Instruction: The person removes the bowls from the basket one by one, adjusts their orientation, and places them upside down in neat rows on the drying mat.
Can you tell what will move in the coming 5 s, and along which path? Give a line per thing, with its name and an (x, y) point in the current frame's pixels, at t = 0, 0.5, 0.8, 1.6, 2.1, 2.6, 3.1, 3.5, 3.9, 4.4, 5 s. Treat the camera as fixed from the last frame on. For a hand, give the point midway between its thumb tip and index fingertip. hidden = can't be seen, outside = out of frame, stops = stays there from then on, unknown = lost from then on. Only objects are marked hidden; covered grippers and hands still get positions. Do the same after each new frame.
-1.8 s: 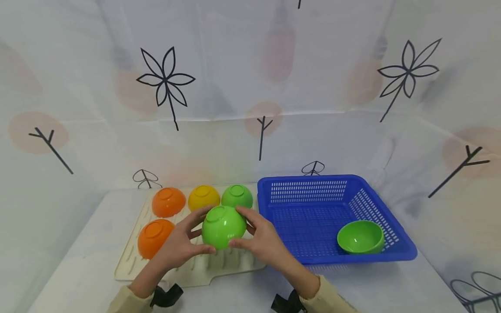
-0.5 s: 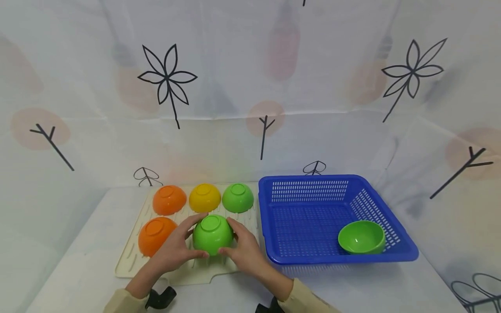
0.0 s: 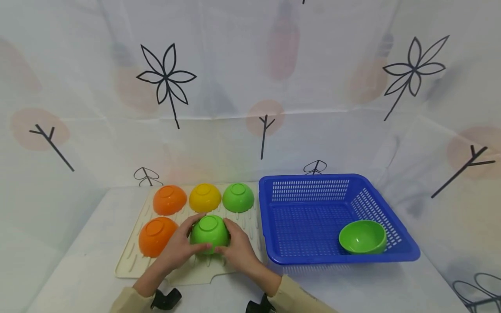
green plastic bowl: (362, 237) (362, 237) (362, 237) (362, 237) (362, 237) (362, 237) (362, 237) (358, 238) (360, 238) (354, 229) (339, 222)
right hand: (225, 234) (221, 236) (222, 235) (227, 225) (287, 205) (359, 196) (369, 214) (374, 220) (376, 223) (372, 217) (357, 210)

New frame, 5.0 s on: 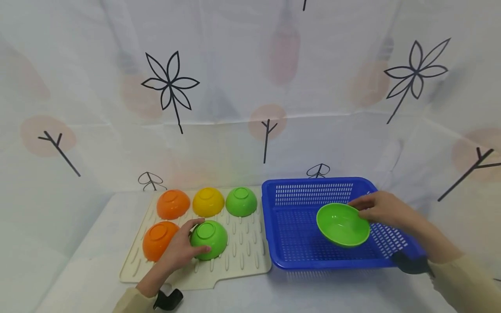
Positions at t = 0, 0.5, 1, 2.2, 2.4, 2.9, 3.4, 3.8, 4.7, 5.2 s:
green plastic bowl: (343, 225) (325, 226) (301, 237) (245, 242) (240, 239) (236, 234) (236, 233) (235, 231) (232, 224) (224, 220)
left hand: (214, 235) (214, 235) (215, 234) (222, 231) (227, 233) (231, 236) (231, 235) (230, 233) (226, 228) (219, 227)
right hand: (361, 214) (345, 216) (322, 223) (268, 227) (263, 225) (260, 223) (259, 222) (260, 220) (259, 217) (256, 214)

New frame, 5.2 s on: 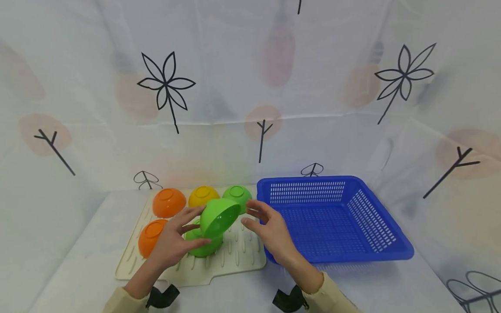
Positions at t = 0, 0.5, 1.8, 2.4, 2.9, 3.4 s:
green plastic bowl: (220, 217) (223, 222) (227, 230) (233, 229) (239, 232) hidden
left hand: (215, 225) (220, 232) (226, 230) (238, 231) (242, 231) unknown
right hand: (251, 211) (244, 213) (244, 222) (252, 222) (257, 224) unknown

